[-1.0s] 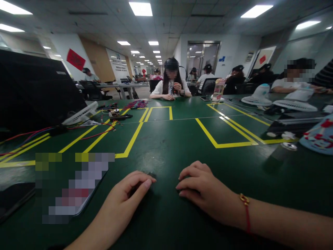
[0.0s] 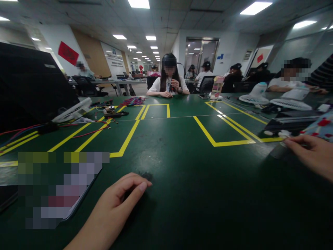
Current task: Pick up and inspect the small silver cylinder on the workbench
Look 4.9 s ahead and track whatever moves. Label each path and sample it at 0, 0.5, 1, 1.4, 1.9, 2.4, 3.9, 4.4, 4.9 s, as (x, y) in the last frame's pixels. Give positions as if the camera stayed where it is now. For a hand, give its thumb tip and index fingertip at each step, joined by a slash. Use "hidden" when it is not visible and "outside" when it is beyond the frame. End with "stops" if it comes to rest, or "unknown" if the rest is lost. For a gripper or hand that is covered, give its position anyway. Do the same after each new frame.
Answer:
small silver cylindrical motor: (280, 150) (280, 150) (227, 160) (185, 180) (191, 181) (219, 162) (288, 153) (288, 153) (235, 168)
tiny dark ring-shaped gear: hidden hidden hidden (186, 174) (181, 171) (181, 190) hidden hidden hidden
left hand: (147, 182)/(152, 189) (147, 182)/(152, 189) (149, 184)/(154, 190) (156, 181)/(163, 180) (179, 172)/(183, 173) (171, 183)/(177, 175) (142, 187)/(145, 187) (142, 188)/(147, 189) (143, 188)/(148, 190)
right hand: (287, 142)/(292, 144) (287, 141)/(292, 143) (231, 169)/(230, 151) (192, 195)/(186, 169) (195, 193)/(188, 171) (219, 166)/(218, 149) unknown

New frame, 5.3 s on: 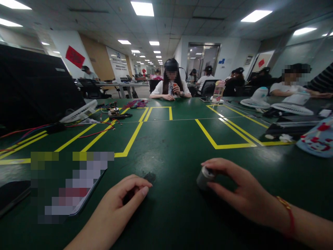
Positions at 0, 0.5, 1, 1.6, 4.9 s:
small silver cylindrical motor: (205, 178) (187, 182) (188, 182) (203, 182) (286, 156)
left hand: (148, 187)/(153, 190) (174, 180)/(181, 174) (185, 175)/(191, 178) (180, 186)/(186, 181) (146, 188)/(151, 186)
right hand: (215, 184)/(209, 166) (190, 198)/(186, 168) (191, 197)/(185, 172) (204, 194)/(197, 171) unknown

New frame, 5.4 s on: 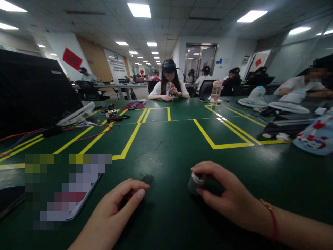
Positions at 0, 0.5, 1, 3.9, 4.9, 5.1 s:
small silver cylindrical motor: (196, 183) (188, 181) (194, 183) (288, 157) (273, 153) (211, 177)
tiny dark ring-shaped gear: hidden (187, 176) (182, 170) hidden hidden hidden
left hand: (144, 189)/(148, 189) (184, 175)/(190, 176) (180, 173)/(185, 174) (146, 186)/(149, 192) stops
right hand: (204, 189)/(197, 171) (189, 198)/(185, 173) (196, 197)/(189, 173) unknown

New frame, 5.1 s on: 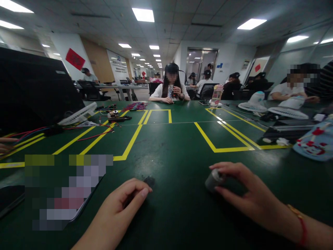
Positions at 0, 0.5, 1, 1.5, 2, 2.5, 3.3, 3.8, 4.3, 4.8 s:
small silver cylindrical motor: (214, 181) (188, 185) (193, 187) (270, 159) (277, 162) (277, 162) (277, 162) (276, 162) (185, 187) (188, 184)
tiny dark ring-shaped gear: hidden (187, 180) (185, 193) stops
left hand: (149, 189)/(151, 196) (182, 183)/(188, 177) (182, 195)/(186, 192) (148, 189)/(154, 183) (146, 188)/(150, 184) (149, 191)/(152, 182) (147, 192)/(149, 182) (148, 193)/(150, 183) (149, 195)/(154, 186) (185, 178)/(193, 180)
right hand: (223, 188)/(221, 170) (191, 199)/(190, 168) (196, 202)/(188, 179) (262, 161)/(266, 150) (198, 193)/(192, 182) (277, 151)/(280, 152) (287, 152)/(285, 153) (269, 159)/(275, 154) (186, 201)/(181, 181) (188, 201)/(185, 172)

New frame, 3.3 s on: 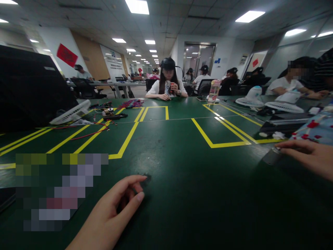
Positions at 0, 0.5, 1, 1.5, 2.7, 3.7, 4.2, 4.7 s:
small silver cylindrical motor: (272, 156) (272, 155) (181, 183) (184, 180) (268, 154) (274, 155) stops
left hand: (142, 189)/(145, 179) (143, 190)/(145, 180) (144, 192)/(149, 183) (181, 174)/(189, 175) (146, 182)/(152, 180) (145, 184)/(148, 189) (145, 186)/(148, 192) (145, 186)/(148, 192)
right hand: (282, 145)/(281, 146) (265, 153)/(271, 148) (182, 197)/(177, 177) (184, 196)/(181, 168) (263, 156)/(265, 145) (277, 147)/(279, 147) unknown

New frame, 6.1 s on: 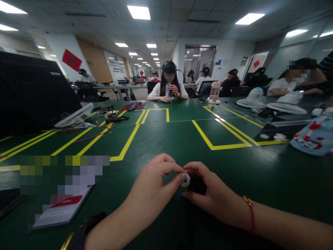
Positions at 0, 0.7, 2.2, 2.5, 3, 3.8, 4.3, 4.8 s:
small silver cylindrical motor: (185, 182) (233, 161) (275, 158) (275, 158) (277, 158) (182, 183) (190, 184) (249, 159)
tiny dark ring-shaped gear: (179, 191) (179, 191) hidden hidden hidden (181, 178) (181, 188) (179, 191)
left hand: (183, 174)/(188, 176) (157, 182)/(163, 181) (147, 189)/(150, 196) (147, 190)/(150, 196) (147, 190)/(152, 196) (174, 182)/(180, 178) (177, 189)/(181, 188) (145, 187)/(150, 182)
right hand: (187, 197)/(183, 170) (232, 166)/(232, 153) unknown

